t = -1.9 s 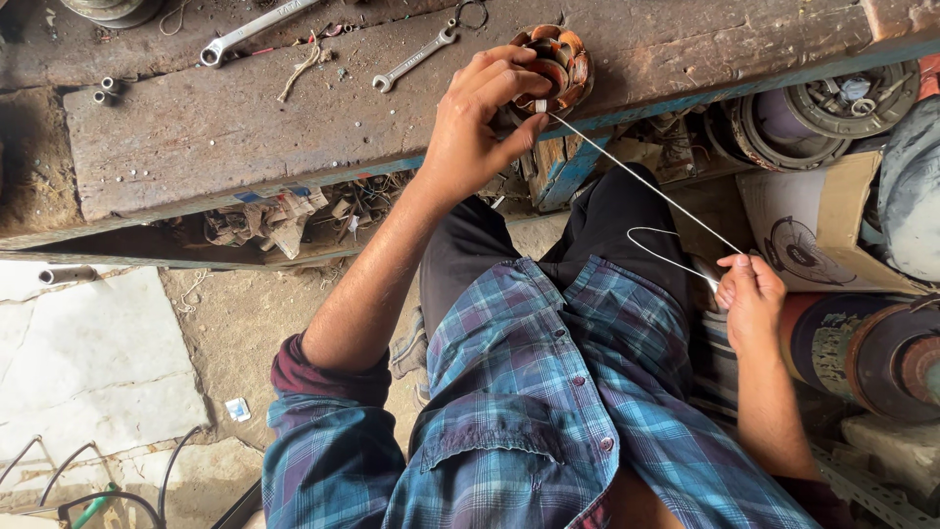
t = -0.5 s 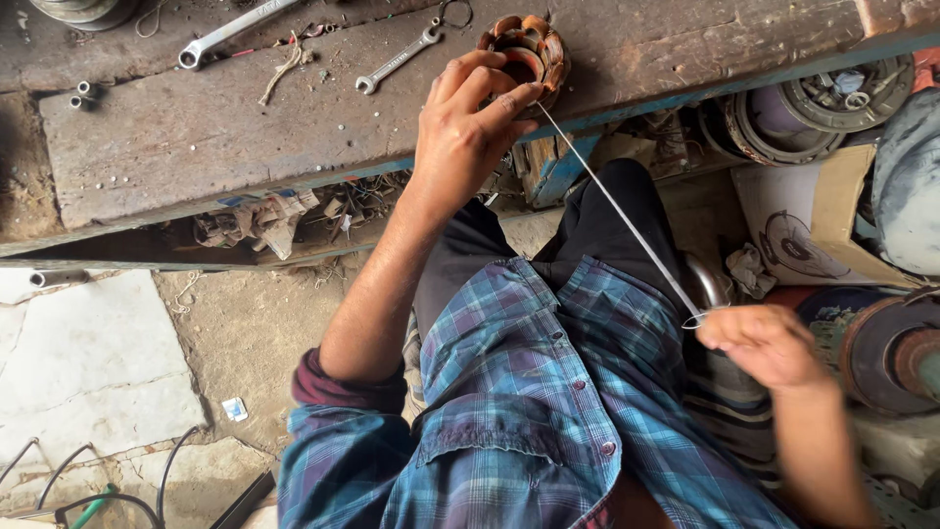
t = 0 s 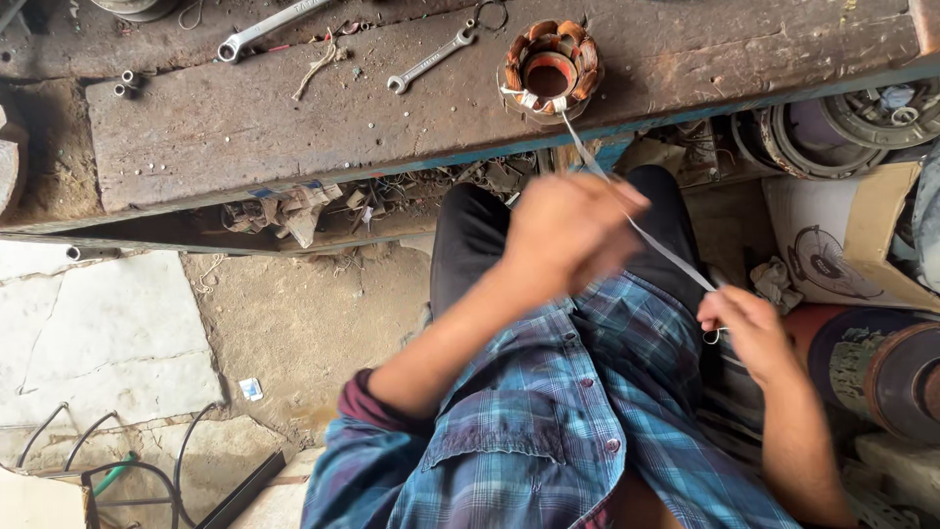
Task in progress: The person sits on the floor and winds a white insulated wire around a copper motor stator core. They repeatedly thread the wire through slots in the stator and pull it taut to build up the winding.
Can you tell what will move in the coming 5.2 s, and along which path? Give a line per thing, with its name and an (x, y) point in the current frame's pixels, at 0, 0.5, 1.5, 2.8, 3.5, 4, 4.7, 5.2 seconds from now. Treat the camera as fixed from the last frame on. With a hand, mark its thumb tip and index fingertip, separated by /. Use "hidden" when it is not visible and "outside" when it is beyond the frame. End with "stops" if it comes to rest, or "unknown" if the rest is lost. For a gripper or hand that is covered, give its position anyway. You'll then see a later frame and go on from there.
white insulated wire: (656, 245) (613, 264) (590, 251) (509, 261) (546, 264) (611, 199) (575, 171) (568, 136)
left hand: (624, 226)/(609, 176) (543, 261)/(540, 277) (534, 250)/(546, 243) (609, 285)/(598, 269) (522, 293)/(513, 278) (558, 207)/(556, 176) (563, 385)/(581, 366) (600, 289)/(571, 298)
right hand: (710, 299)/(697, 312) (769, 296)/(765, 297) (670, 276)/(669, 270) (633, 279)/(638, 298) (716, 203)/(715, 195) (656, 134)/(646, 128) (632, 3)/outside (599, 8)/outside

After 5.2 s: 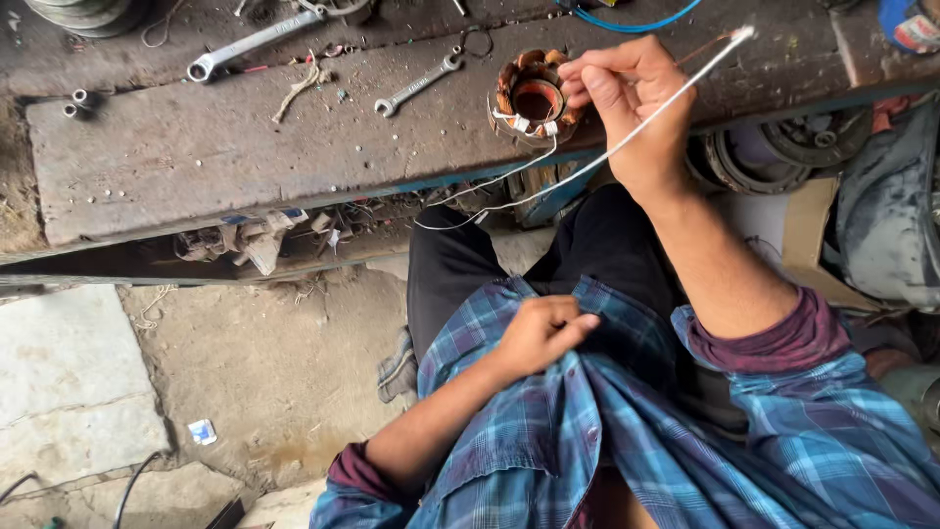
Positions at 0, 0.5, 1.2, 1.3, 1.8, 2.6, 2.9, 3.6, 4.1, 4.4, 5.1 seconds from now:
white insulated wire: (566, 181) (546, 173) (527, 183) (527, 186) (528, 188) (530, 190) (530, 194) (535, 204) (529, 199) (520, 202) (514, 188)
left hand: (592, 321)/(562, 330) (522, 301)/(505, 318) (507, 282)/(501, 304) (506, 282)/(501, 304) (504, 280)/(500, 302) (502, 278)/(501, 300) (501, 278)/(500, 300) (500, 277)/(498, 299) (498, 279)/(495, 302) (503, 275)/(495, 294) (485, 140)/(494, 136)
right hand: (595, 63)/(597, 55) (586, 72)/(585, 69) (552, 49)/(551, 57) (557, 53)/(553, 57) (567, 51)/(563, 51) (562, 60)/(565, 63) (576, 59)/(573, 61) (582, 72)/(579, 77) (551, 104)/(541, 95) (530, 117)/(521, 93) (560, 151)/(571, 124)

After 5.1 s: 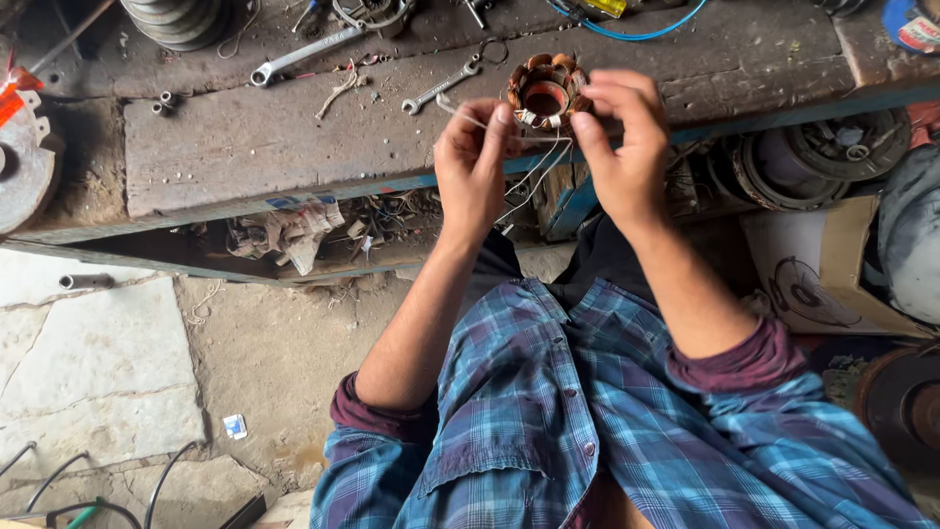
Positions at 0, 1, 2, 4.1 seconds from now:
white insulated wire: (529, 154) (549, 165) (558, 173) (614, 189)
left hand: (504, 108)/(513, 107) (512, 139)/(507, 106) outside/(584, 0) (578, 61)/(583, 25)
right hand: (572, 122)/(582, 97) (589, 137)/(591, 142) (608, 200)/(610, 222) (649, 273)/(640, 282)

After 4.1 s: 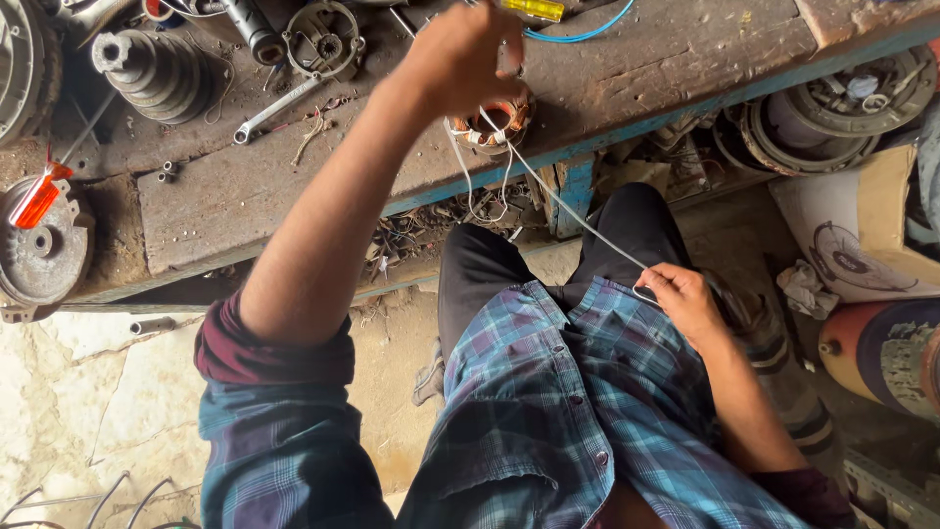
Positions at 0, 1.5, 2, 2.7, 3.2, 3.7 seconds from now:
white insulated wire: (566, 207) (628, 225) (544, 196) (654, 210) (655, 226) (594, 234)
right hand: (646, 275)/(638, 285) (817, 321)/(835, 324) (578, 257)/(576, 237) (831, 291)/(826, 314) (848, 309)/(835, 330) (784, 296)/(807, 282)

